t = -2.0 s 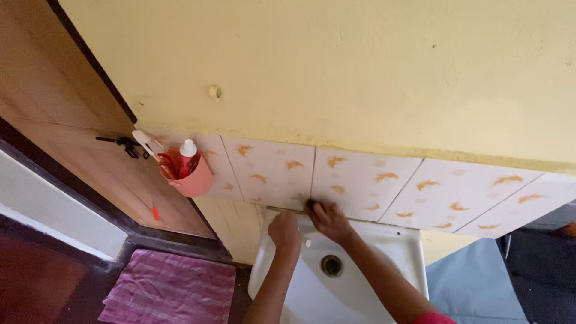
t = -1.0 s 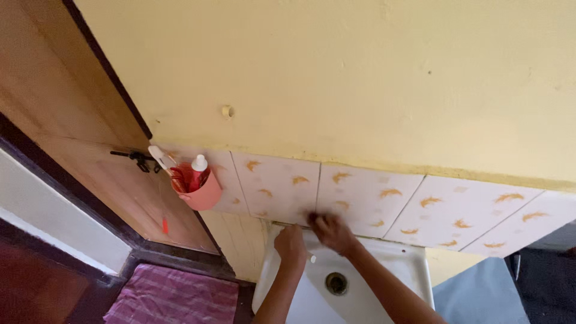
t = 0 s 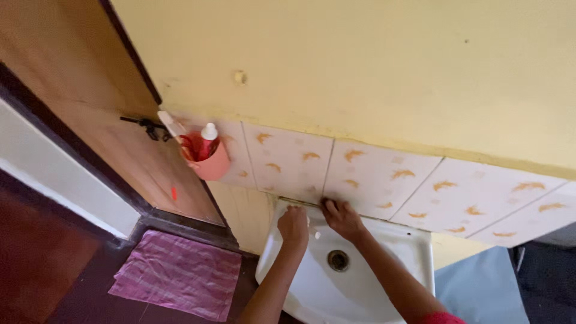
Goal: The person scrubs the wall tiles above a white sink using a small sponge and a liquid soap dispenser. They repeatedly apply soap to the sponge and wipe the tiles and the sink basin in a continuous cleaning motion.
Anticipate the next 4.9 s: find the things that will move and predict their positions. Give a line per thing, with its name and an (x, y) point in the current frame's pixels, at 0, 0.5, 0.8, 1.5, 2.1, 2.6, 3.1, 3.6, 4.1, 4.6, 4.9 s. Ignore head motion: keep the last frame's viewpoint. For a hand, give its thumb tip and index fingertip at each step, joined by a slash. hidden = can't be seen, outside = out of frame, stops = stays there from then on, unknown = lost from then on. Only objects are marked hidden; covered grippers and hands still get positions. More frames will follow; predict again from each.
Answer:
dark brown scrub sponge: (326, 202) (317, 203) (331, 156) (321, 203) (343, 195) (377, 201) (418, 189) (434, 190) (437, 191) (409, 197) (387, 217)
left hand: (299, 210)/(295, 214) (297, 211)/(298, 217) (296, 210)/(296, 215) (297, 211)/(297, 215) (297, 216)/(299, 218) (296, 212)/(298, 215) (294, 213)/(295, 213) (297, 221)/(293, 215) (296, 224)/(291, 222) (295, 223)/(290, 218) (295, 217)/(291, 217)
right hand: (327, 206)/(320, 193) (321, 205)/(315, 195) (332, 172)/(324, 165) (321, 208)/(314, 196) (345, 203)/(340, 194) (387, 207)/(381, 201) (423, 197)/(416, 192) (431, 201)/(430, 191) (434, 203)/(432, 191) (407, 205)/(406, 196) (385, 218)/(387, 207)

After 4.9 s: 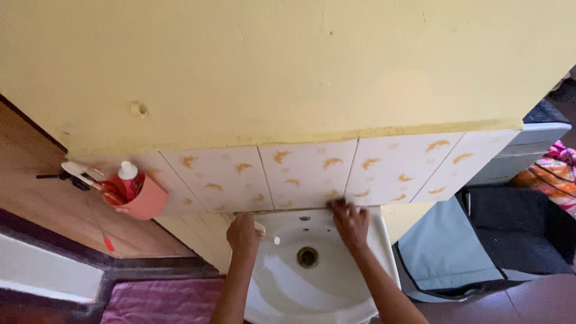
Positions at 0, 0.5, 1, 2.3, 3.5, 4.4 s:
dark brown scrub sponge: (337, 205) (351, 200) (356, 205) (402, 151) (413, 188) (307, 156)
right hand: (336, 206)/(334, 196) (346, 194)/(356, 186) (366, 195)/(380, 192) (396, 163)/(405, 155) (422, 184)/(430, 189) (307, 172)/(301, 165)

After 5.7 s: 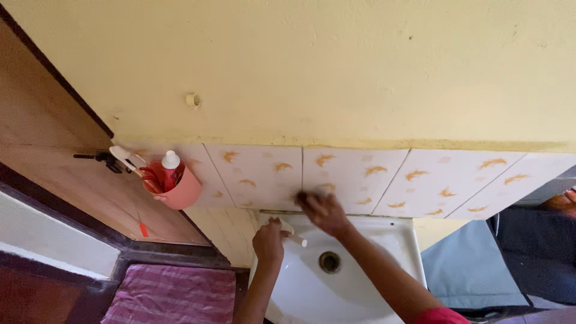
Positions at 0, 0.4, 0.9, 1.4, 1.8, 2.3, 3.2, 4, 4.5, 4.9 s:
dark brown scrub sponge: (303, 198) (300, 206) (282, 206) (274, 198) (260, 200) (230, 187) (368, 220) (317, 259) (306, 256) (306, 255)
left hand: (281, 225)/(277, 224) (284, 229)/(276, 218) (287, 236)/(278, 224) (285, 235)/(279, 223) (287, 237)/(277, 219) (288, 237)/(280, 218) (285, 218)/(277, 219) (280, 227)/(281, 215) (283, 226)/(286, 211) (281, 230)/(290, 213)
right hand: (307, 204)/(299, 194) (302, 209)/(290, 197) (284, 212)/(272, 202) (276, 203)/(267, 193) (264, 205)/(252, 196) (242, 199)/(234, 191) (368, 227)/(374, 214) (322, 255)/(320, 245) (307, 251)/(304, 240) (307, 252)/(306, 245)

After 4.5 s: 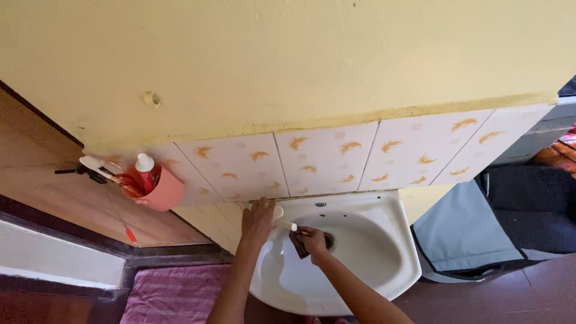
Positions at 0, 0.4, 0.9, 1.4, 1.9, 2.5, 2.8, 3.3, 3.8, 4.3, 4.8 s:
dark brown scrub sponge: (299, 243) (298, 242) (307, 236) (291, 211) (300, 211) (287, 214) (340, 207) (364, 208) (378, 221) stops
left hand: (271, 216)/(273, 201) (269, 220)/(276, 202) (267, 227)/(264, 210) (267, 203)/(267, 213) (266, 207)/(266, 205) (264, 201)/(265, 203) stops
right hand: (299, 238)/(295, 228) (298, 239)/(297, 232) (312, 238)/(306, 233) (295, 222)/(288, 216) (306, 216)/(297, 209) (300, 219)/(287, 211) (348, 215)/(338, 203) (362, 221)/(362, 206) (386, 231)/(384, 215) (380, 231)/(377, 215) (380, 228)/(379, 210)

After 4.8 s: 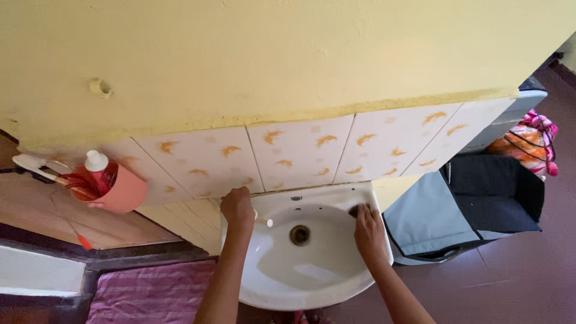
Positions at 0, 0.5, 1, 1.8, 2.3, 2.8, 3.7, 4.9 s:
dark brown scrub sponge: (356, 211) (349, 206) (338, 200) (345, 200) (330, 203) (350, 197) (353, 201) (353, 212)
left hand: (242, 195)/(243, 198) (240, 194)/(240, 199) (240, 208)/(240, 202) (250, 215)/(245, 209) (243, 203)/(242, 207) (242, 205)/(243, 205) (244, 202)/(243, 201) (243, 199)/(243, 202)
right hand: (360, 221)/(358, 203) (354, 222)/(351, 202) (346, 215)/(345, 198) (353, 213)/(349, 196) (347, 215)/(339, 199) (356, 208)/(352, 192) (347, 209)/(351, 202) (358, 222)/(359, 210)

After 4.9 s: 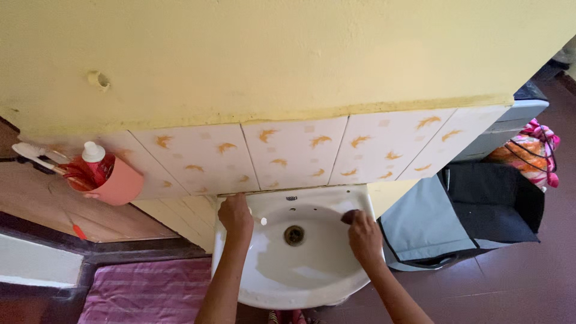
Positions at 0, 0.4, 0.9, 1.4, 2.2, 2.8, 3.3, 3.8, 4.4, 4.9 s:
dark brown scrub sponge: (349, 216) (347, 214) (282, 202) (297, 196) (334, 201) (311, 203) (309, 203) (346, 216) (337, 211) (347, 203)
left hand: (241, 198)/(241, 201) (239, 201)/(241, 204) (240, 200)/(239, 205) (246, 214)/(240, 207) (239, 202)/(239, 204) (241, 201)/(240, 203) stops
right hand: (353, 226)/(355, 214) (354, 224)/(354, 214) (293, 213)/(288, 197) (306, 203)/(302, 189) (329, 212)/(334, 204) (320, 212)/(321, 202) (319, 213)/(320, 202) (351, 226)/(349, 211) (348, 223)/(343, 205) (354, 218)/(352, 204)

